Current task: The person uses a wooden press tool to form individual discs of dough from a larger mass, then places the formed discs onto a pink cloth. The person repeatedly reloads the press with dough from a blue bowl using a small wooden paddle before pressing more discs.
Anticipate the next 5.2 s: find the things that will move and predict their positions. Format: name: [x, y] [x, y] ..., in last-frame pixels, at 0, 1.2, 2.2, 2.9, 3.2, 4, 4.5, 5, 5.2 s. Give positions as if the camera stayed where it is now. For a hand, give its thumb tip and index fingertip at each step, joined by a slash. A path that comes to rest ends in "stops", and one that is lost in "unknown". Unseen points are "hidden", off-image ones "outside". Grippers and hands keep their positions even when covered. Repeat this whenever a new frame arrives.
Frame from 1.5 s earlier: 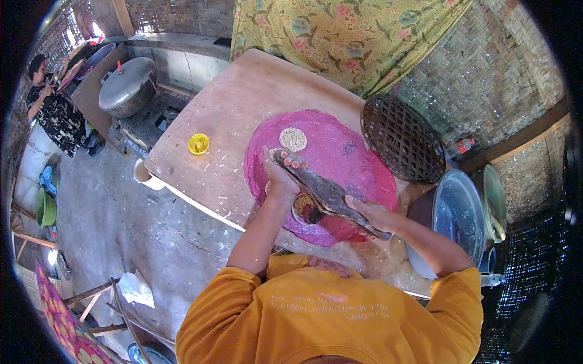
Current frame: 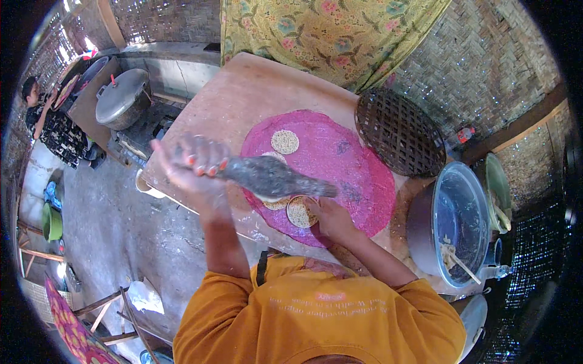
dark wooden press handle with white plunger: [264, 177] [193, 205] [193, 207] [191, 208] [192, 206] [191, 204] [176, 210] [281, 211] [321, 176]
wooden press handle with black barrel: [266, 193] [191, 218] [191, 220] [189, 222] [190, 220] [190, 218] [172, 226] [272, 227] [317, 209]
white ring mold: [302, 211] [304, 212] [302, 211] [302, 212] [303, 210] [332, 205] stops
left hand: [153, 144]/[187, 165] [101, 180]/[137, 199] [103, 189]/[141, 205] [103, 187]/[140, 202] [102, 188]/[140, 203] [106, 184]/[145, 199] [135, 173]/[177, 192] [180, 169]/[235, 182] [312, 211]/[300, 187]
right hand: [317, 217]/[309, 200] [326, 205]/[321, 200] [312, 222]/[298, 220] [311, 227]/[302, 195] [313, 229]/[302, 193] [338, 224]/[335, 187] [340, 227]/[335, 187] [319, 240]/[312, 216] [349, 225]/[342, 220]

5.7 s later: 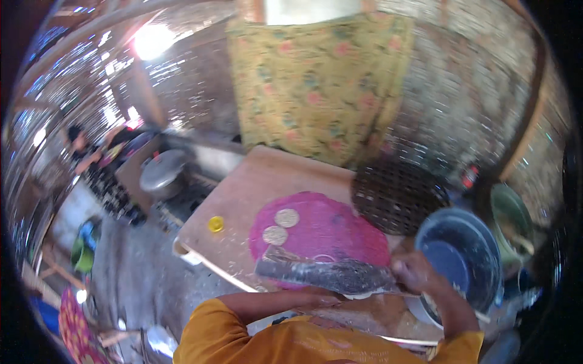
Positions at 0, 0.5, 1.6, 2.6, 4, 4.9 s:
dark wooden press handle with white plunger: [342, 276] [429, 276] [406, 243] [439, 226] hidden [433, 234]
wooden press handle with black barrel: [342, 293] [382, 268] [425, 146] [422, 151] [473, 192] [488, 235]
small wooden paddle: hidden hidden [470, 309] [459, 287] [491, 283] [520, 213]
lump of pale dough: hidden hidden [441, 303] [448, 271] [489, 248] [502, 236]
left hand: [357, 294]/[374, 293] [383, 267]/[395, 263] [432, 136]/[437, 158] [422, 140]/[434, 157] [481, 200]/[481, 184] [493, 244]/[501, 226]
right hand: [386, 269]/[394, 273] [410, 253]/[415, 213] [462, 315]/[463, 308] [473, 303]/[471, 291] [493, 304]/[484, 311] [500, 272]/[520, 251]

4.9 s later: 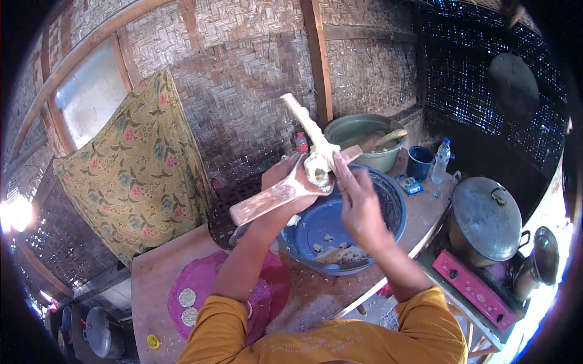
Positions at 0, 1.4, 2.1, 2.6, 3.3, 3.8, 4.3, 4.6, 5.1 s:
dark wooden press handle with white plunger: [260, 223] [246, 210] [227, 255] [265, 260] [196, 289] [198, 258] [231, 277] [236, 274] [241, 285]
wooden press handle with black barrel: [312, 177] [318, 193] [160, 192] [188, 285] [211, 317] [206, 294] [228, 297] [234, 292] [240, 301]
small wooden paddle: [314, 135] [347, 190] [382, 234] stops
lump of pale dough: [320, 166] [326, 194] [246, 253] [198, 283] hidden hidden hidden hidden hidden
left hand: [325, 177]/[317, 159] [326, 198]/[318, 178] [177, 195]/[179, 196] [190, 291]/[195, 280] [231, 330]/[232, 313] [132, 238]/[148, 210] [185, 270]/[189, 261] [187, 266]/[193, 258] [194, 273]/[202, 265]
right hand: [353, 187]/[347, 157] [387, 201]/[365, 182] [323, 259]/[313, 241] [267, 261]/[256, 261] [208, 303]/[207, 286] [246, 268]/[239, 301] [246, 279]/[256, 299] [257, 279]/[269, 288] [262, 295]/[275, 306]

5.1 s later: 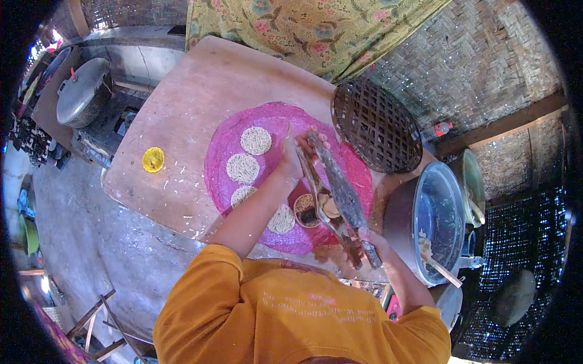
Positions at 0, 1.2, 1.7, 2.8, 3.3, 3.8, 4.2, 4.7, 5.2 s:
dark wooden press handle with white plunger: [343, 196] [295, 165] [177, 215] [171, 210] [167, 212] [154, 208] [290, 160] [287, 154] [293, 170]
wooden press handle with black barrel: [322, 207] [286, 185] [158, 234] [155, 227] [152, 230] [141, 228] [260, 172] [276, 170] [283, 185]
white ring mold: [308, 210] [308, 210] [308, 210] [308, 210] [311, 200] [275, 183] stops
left hand: [287, 122]/[312, 126] [169, 91]/[186, 106] [40, 198]/[97, 216] [48, 178]/[98, 196] [49, 186]/[95, 209] [46, 212]/[86, 180] [169, 71]/[215, 79] [211, 100]/[229, 105] [220, 115]/[241, 123]
right hand: [362, 231]/[346, 240] [330, 214]/[329, 201] [331, 215]/[331, 212] [315, 225]/[321, 196] [309, 222]/[323, 181] [279, 203]/[282, 162] [331, 178]/[302, 199] [315, 161]/[309, 191] [322, 178]/[325, 210]

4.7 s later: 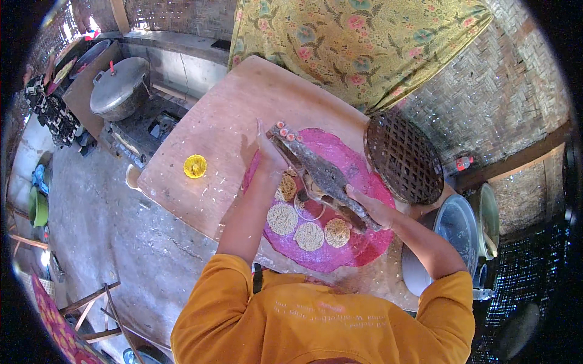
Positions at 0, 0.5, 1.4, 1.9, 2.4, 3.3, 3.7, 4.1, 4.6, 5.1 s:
dark wooden press handle with white plunger: [326, 178] [330, 193] [326, 189] [288, 165] [190, 213] [183, 212] [188, 212] [185, 212] [190, 214] [297, 224]
wooden press handle with black barrel: [314, 191] [319, 205] [317, 201] [285, 181] [183, 229] [174, 227] [178, 226] [173, 226] [178, 229] [283, 239]
white ring mold: [310, 205] [310, 205] [310, 205] [310, 205] [310, 205] [309, 205] [320, 198] [348, 206] [349, 209] [356, 210]
left hand: [259, 119]/[277, 126] [266, 134]/[285, 144] [264, 124]/[276, 135] [180, 113]/[209, 134] [86, 188]/[142, 210] [83, 190]/[127, 206] [87, 188]/[134, 208] [82, 190]/[126, 211] [84, 191]/[128, 213] [215, 137]/[255, 142]
right hand: [351, 187]/[342, 214] [355, 203]/[354, 232] [355, 184]/[326, 200] [329, 206]/[324, 193] [330, 205]/[328, 202] [322, 200]/[323, 197] [332, 195]/[332, 194] [361, 200]/[363, 201] [363, 205]/[363, 206] [328, 254]/[322, 243]

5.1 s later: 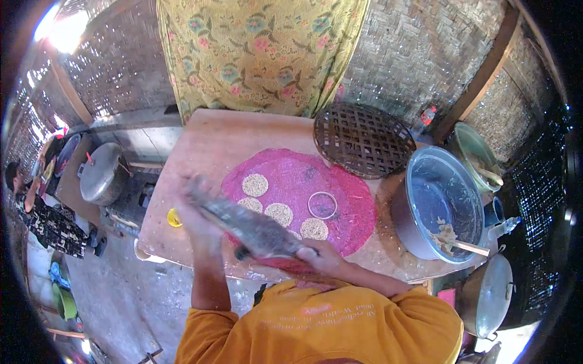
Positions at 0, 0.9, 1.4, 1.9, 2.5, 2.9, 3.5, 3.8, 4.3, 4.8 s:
dark wooden press handle with white plunger: [255, 232] [406, 232] [511, 221] [498, 210] [513, 202] [513, 176] [490, 170] [422, 173] [377, 211] [346, 219]
wooden press handle with black barrel: [248, 248] [414, 255] [465, 197] [439, 182] [459, 187] [446, 188] [460, 138] [409, 105] [345, 175] [307, 192]
small wooden paddle: [465, 245] [465, 245] [465, 245] [465, 245] [465, 245] [465, 245] [465, 245] [455, 243] [448, 215] [455, 192]
left hand: [166, 186]/[194, 180] [411, 274]/[414, 264] [462, 224]/[467, 214] [450, 196]/[451, 181] [462, 201]/[464, 181] [448, 197]/[451, 188] [468, 140]/[465, 125] [426, 112]/[412, 93] [356, 183]/[344, 165] [315, 192]/[311, 180]
right hand: [300, 251]/[297, 244] [473, 223]/[456, 203] [522, 170]/[533, 153] [529, 184]/[531, 178] [517, 150]/[524, 132] [513, 158]/[524, 144] [488, 189]/[480, 187] [455, 248]/[452, 246] [450, 222]/[441, 215] [457, 201]/[449, 193]

